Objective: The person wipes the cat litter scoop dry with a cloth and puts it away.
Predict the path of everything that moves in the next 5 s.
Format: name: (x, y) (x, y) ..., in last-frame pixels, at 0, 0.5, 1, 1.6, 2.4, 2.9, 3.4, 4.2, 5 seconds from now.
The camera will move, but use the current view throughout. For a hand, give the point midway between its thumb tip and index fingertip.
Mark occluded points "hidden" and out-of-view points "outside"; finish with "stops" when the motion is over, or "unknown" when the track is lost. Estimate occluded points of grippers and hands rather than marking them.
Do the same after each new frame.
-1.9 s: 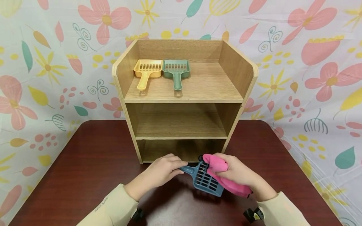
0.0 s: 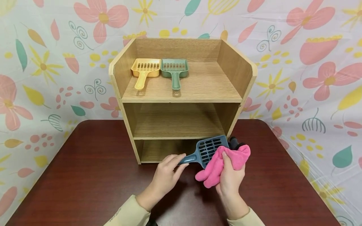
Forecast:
blue cat litter scoop: (205, 154) (206, 150) (206, 149) (204, 150) (202, 152) (196, 156) (193, 155) (188, 157) (192, 160)
pink and black cloth: (223, 163) (215, 166) (217, 163) (225, 160) (223, 160) (220, 164) (216, 168) (224, 156) (217, 157)
left hand: (193, 160) (196, 163) (196, 164) (194, 163) (194, 166) (185, 167) (181, 165) (175, 162) (183, 164)
right hand: (236, 149) (225, 152) (228, 150) (237, 148) (231, 147) unknown

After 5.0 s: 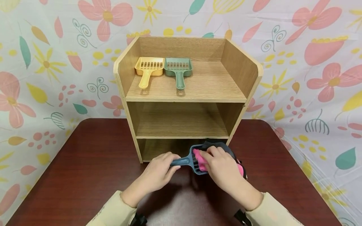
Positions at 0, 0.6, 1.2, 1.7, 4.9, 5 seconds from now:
blue cat litter scoop: (195, 160) (197, 162) (196, 161) (201, 164) (207, 167) (206, 167)
pink and black cloth: (219, 157) (216, 160) (227, 161) (221, 161) (229, 177) (229, 177)
left hand: (186, 163) (189, 165) (185, 165) (192, 167) stops
right hand: (208, 156) (211, 159) (218, 159) (215, 163) (233, 154) (232, 155)

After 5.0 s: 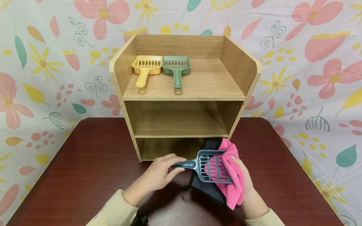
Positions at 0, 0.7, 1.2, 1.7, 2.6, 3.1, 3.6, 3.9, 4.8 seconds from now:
blue cat litter scoop: (205, 166) (204, 162) (210, 159) (210, 158) (208, 173) (211, 189) (208, 180) (207, 176) (207, 137)
pink and black cloth: (228, 176) (228, 166) (223, 170) (223, 170) (232, 171) (219, 177) (221, 170) (231, 169) (235, 176)
left hand: (192, 166) (194, 166) (203, 171) (205, 172) (197, 176) (200, 180) (196, 173) (195, 171) (184, 141)
right hand: (231, 153) (235, 153) (231, 156) (243, 154) (232, 154) (216, 171) (223, 165) (233, 160) (240, 165)

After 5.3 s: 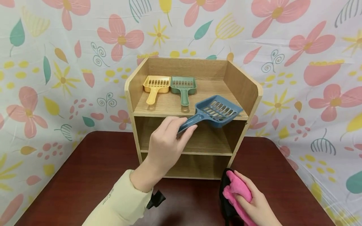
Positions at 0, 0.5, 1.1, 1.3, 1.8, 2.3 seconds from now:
blue cat litter scoop: (212, 114) (216, 105) (217, 101) (216, 100) (213, 93) (212, 91)
pink and black cloth: (236, 194) (236, 194) (236, 194) (235, 195) (234, 202) (231, 207)
left hand: (197, 124) (220, 122) (233, 125) (234, 121) (231, 113) (229, 111)
right hand: (241, 184) (241, 183) (243, 186) (243, 187) (244, 186) (247, 196)

